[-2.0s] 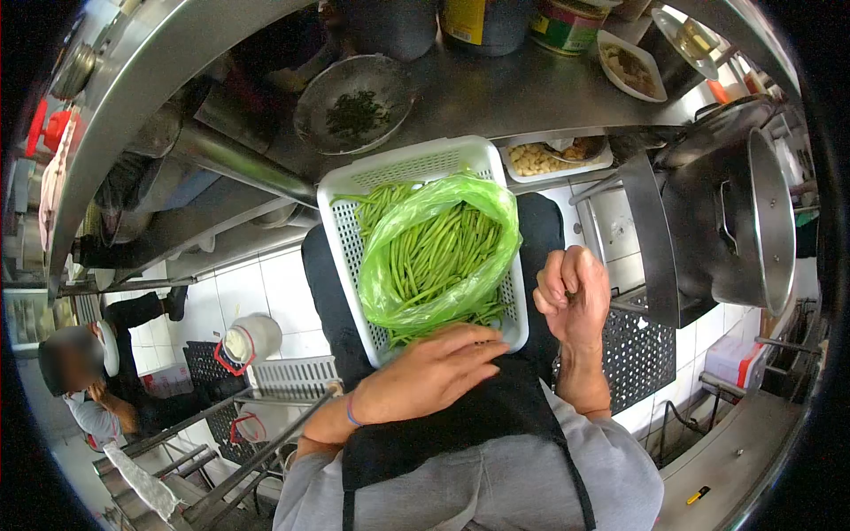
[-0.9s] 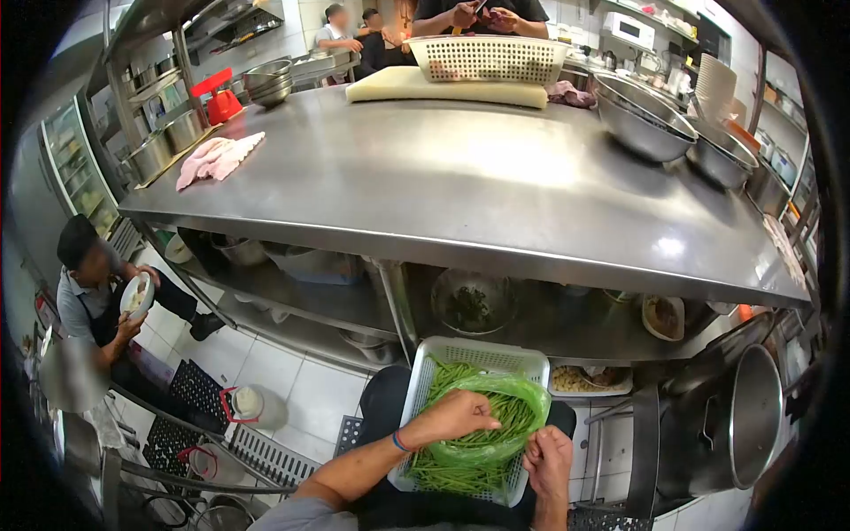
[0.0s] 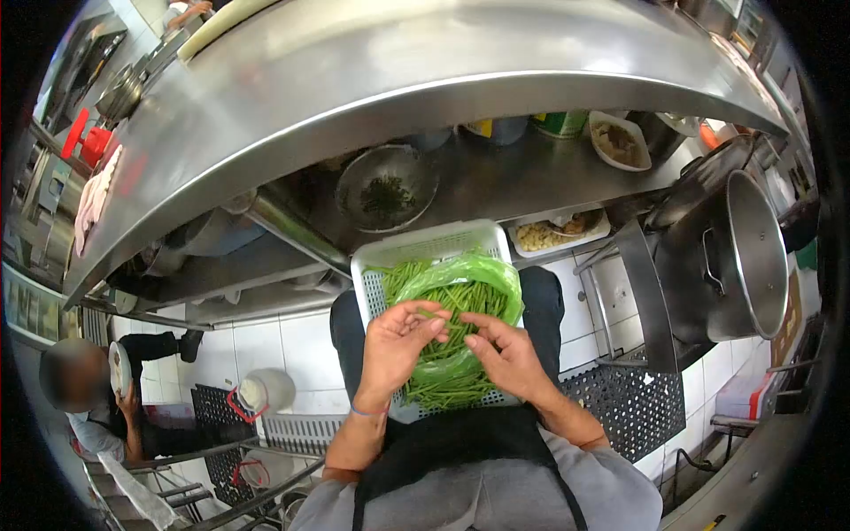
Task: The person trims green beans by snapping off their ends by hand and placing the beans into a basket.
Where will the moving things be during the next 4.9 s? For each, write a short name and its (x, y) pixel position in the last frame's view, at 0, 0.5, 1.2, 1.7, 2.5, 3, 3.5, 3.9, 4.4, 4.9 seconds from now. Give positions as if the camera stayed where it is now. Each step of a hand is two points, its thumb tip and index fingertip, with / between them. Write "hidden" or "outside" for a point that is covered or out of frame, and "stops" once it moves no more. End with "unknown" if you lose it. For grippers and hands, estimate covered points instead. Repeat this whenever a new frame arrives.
green bean: (449, 320) (453, 325) (451, 334) (451, 346) hidden hidden hidden hidden hidden hidden
small bunch of green beans: hidden hidden hidden hidden hidden hidden (464, 347) (486, 361) (431, 333) (456, 366)
handful of green bean ends: hidden hidden hidden hidden (556, 335) (538, 342) hidden hidden hidden hidden
left hand: (439, 320)/(439, 302) (452, 331)/(453, 313) (450, 334)/(462, 331) (447, 349)/(453, 356) (480, 354)/(476, 340) (476, 284)/(481, 272) (457, 346)/(453, 345) (481, 365)/(479, 367) (426, 324)/(421, 317) (461, 371)/(461, 359)
right hand: (469, 339)/(463, 321) (471, 334)/(472, 331) (509, 322)/(501, 324) (465, 350)/(458, 338) (558, 321)/(552, 325) (532, 315)/(529, 336) (493, 342)/(482, 317) (490, 329)/(487, 327) (470, 353)/(455, 353) (478, 340)/(475, 342)

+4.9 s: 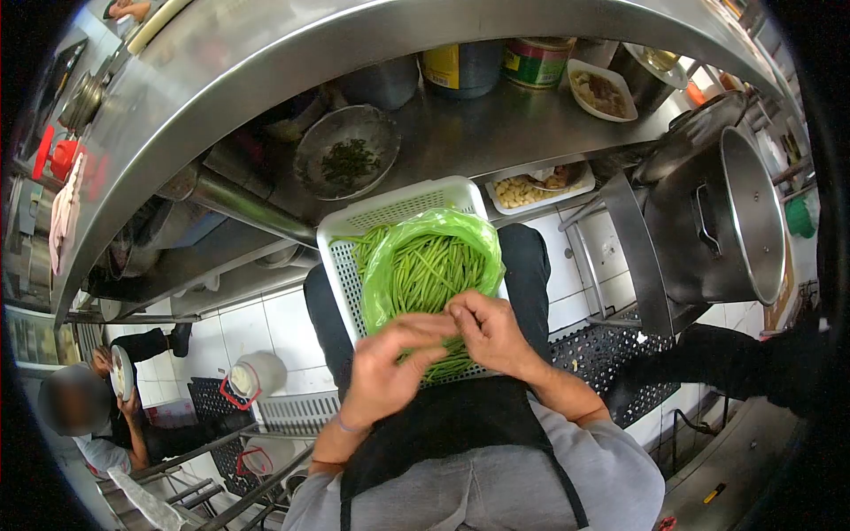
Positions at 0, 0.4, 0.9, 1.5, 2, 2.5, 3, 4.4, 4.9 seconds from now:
small bunch of green beans: (432, 340) (434, 319) (436, 293) (398, 299) (403, 302) (362, 312) hidden (423, 327) (462, 346)
left hand: (436, 347)/(434, 333) (436, 280)/(437, 269) (421, 300)/(422, 286) (427, 301)/(420, 293) (429, 298)/(420, 292) (357, 286)/(377, 286) (431, 287)/(415, 281) (415, 334)/(415, 347) (464, 344)/(451, 356)
right hand: (455, 309)/(452, 312) (509, 301)/(503, 297) (472, 301)/(463, 279) (499, 279)/(496, 302) (448, 328)/(439, 337) (495, 293)/(484, 302) (498, 303)/(497, 313) (458, 320)/(459, 317) (471, 299)/(472, 299)

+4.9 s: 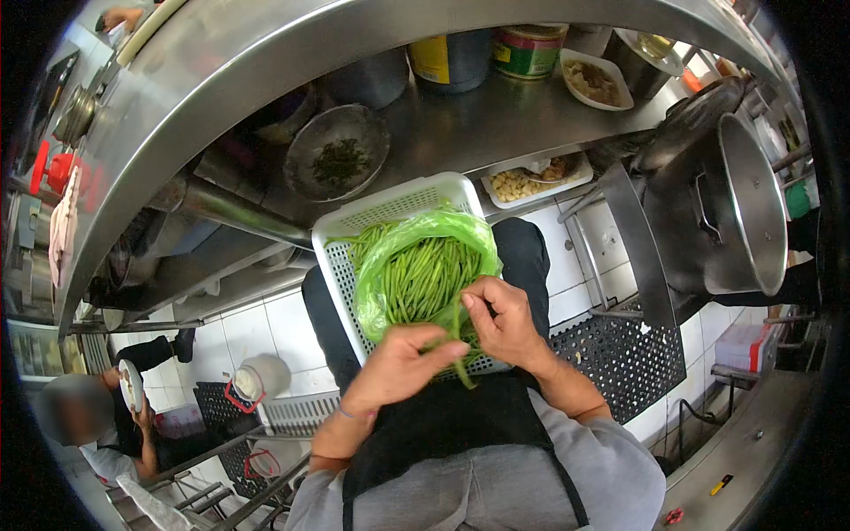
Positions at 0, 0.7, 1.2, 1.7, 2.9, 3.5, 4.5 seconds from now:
small bunch of green beans: (458, 345) (390, 310) (388, 304) (366, 329) (406, 270) (378, 309) (378, 314)
left hand: (460, 343)/(448, 356) (388, 303)/(400, 304) (406, 307)/(403, 304) (365, 304)/(375, 314) (418, 276)/(413, 270) (400, 318)/(395, 316) (383, 292)/(380, 298)
right hand: (466, 297)/(467, 298) (477, 304)/(468, 304) (439, 322)/(434, 323) (534, 254)/(541, 285) (505, 273)/(485, 283) (446, 302)/(437, 287) (436, 326)/(424, 333)

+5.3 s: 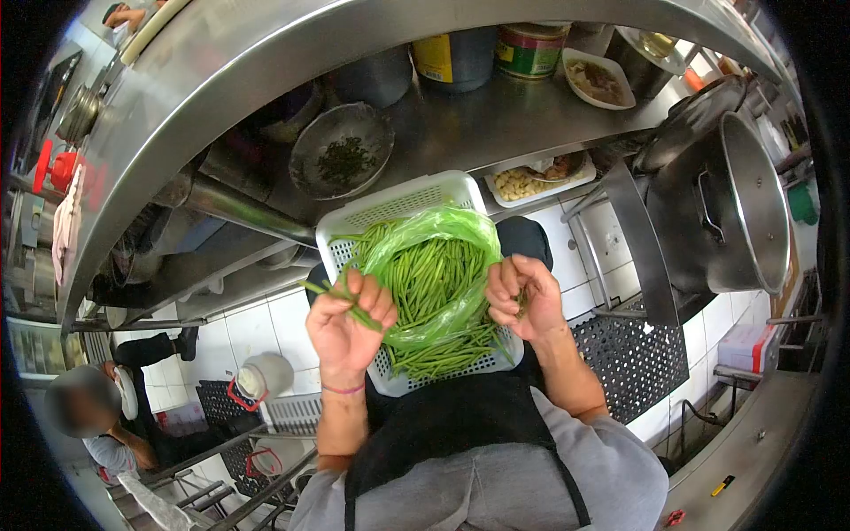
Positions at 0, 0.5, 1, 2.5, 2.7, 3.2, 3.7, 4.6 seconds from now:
small bunch of green beans: (348, 303) (388, 302) (425, 302) (427, 333) (464, 365) hidden hidden hidden
handful of green bean ends: (521, 303) hidden hidden hidden (542, 284) (590, 260) (605, 231) hidden
left hand: (339, 294)/(352, 291) (451, 293)/(428, 291) (444, 302)/(433, 297) (464, 341)/(459, 327) (489, 384)/(483, 370) (474, 373)/(472, 348) (466, 391)/(468, 362) (400, 263)/(390, 270)
right hand: (522, 257)/(516, 288) (519, 249)/(516, 286) (462, 303)/(459, 294) (479, 282)/(471, 287) (540, 256)/(536, 271) (592, 238)/(591, 238) (620, 211)/(612, 211) (484, 243)/(491, 236)

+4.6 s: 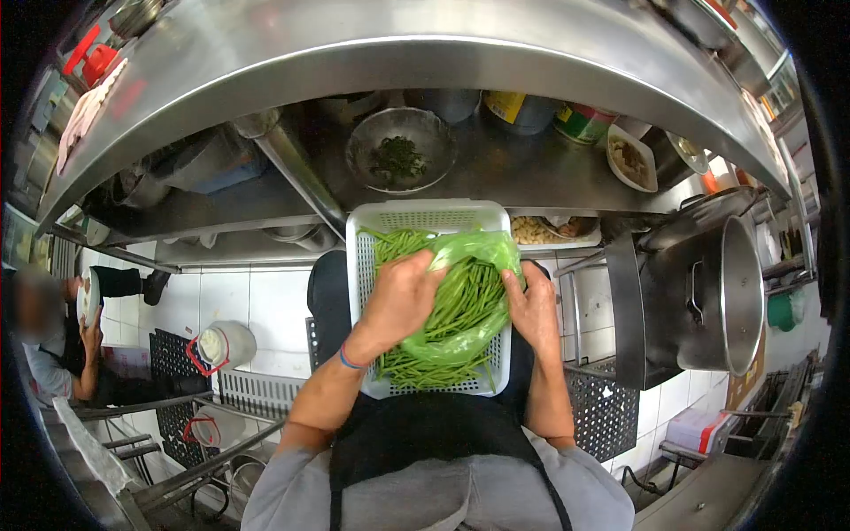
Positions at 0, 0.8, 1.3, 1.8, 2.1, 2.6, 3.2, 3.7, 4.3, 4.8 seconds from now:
green plastic bag of green beans: (458, 300) (443, 285) (446, 291) (448, 302) (446, 297) (455, 308) (449, 302) stops
left hand: (442, 270)/(429, 274) (402, 241)/(418, 247) (428, 235)/(428, 258) (428, 257)/(419, 242) (434, 345)/(442, 329) (447, 371)/(455, 356) (482, 316)/(460, 267) (454, 307)/(457, 269) (429, 306)/(429, 268) (449, 326)/(448, 290)
right hand: (509, 274)/(515, 269) (504, 233)/(500, 224) (490, 243)/(489, 247) (509, 263)/(511, 248) (512, 325)/(506, 315) (507, 343)/(502, 335) (505, 321)/(490, 305) (515, 326)/(506, 313) (469, 320)/(480, 302) (496, 316)/(504, 291)

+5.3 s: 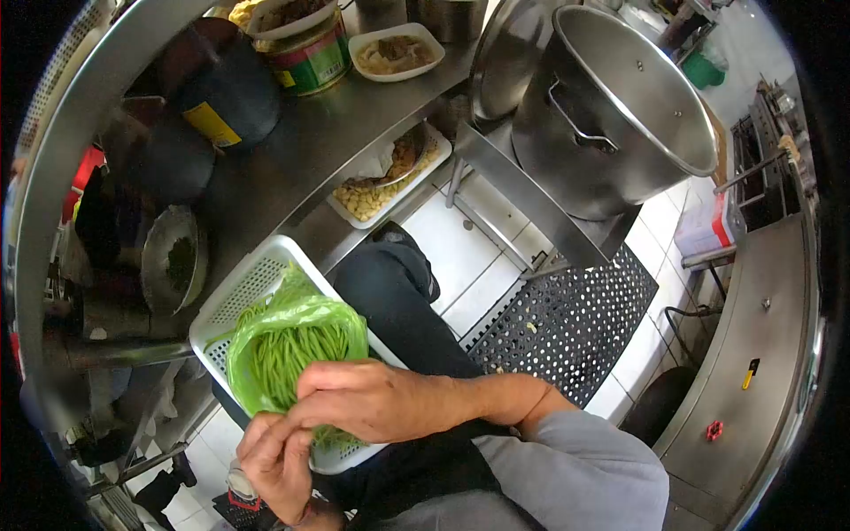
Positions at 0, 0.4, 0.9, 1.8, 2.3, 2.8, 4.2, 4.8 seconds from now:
green bean: hidden (282, 393) (308, 397) (266, 436) (310, 434) hidden hidden hidden
left hand: (312, 429)/(299, 416) (288, 397)/(276, 394) (315, 408)/(303, 412) (271, 435)/(260, 434) (325, 459)/(313, 449) (256, 463)/(256, 452) (263, 441)/(266, 431) (247, 445)/(249, 437)
right hand: (325, 426)/(298, 421) (316, 392)/(296, 377) (314, 378)/(302, 369) (307, 423)/(292, 411) (317, 402)/(312, 404) (288, 366)/(275, 360) (312, 403)/(300, 397) (307, 415)/(315, 415)

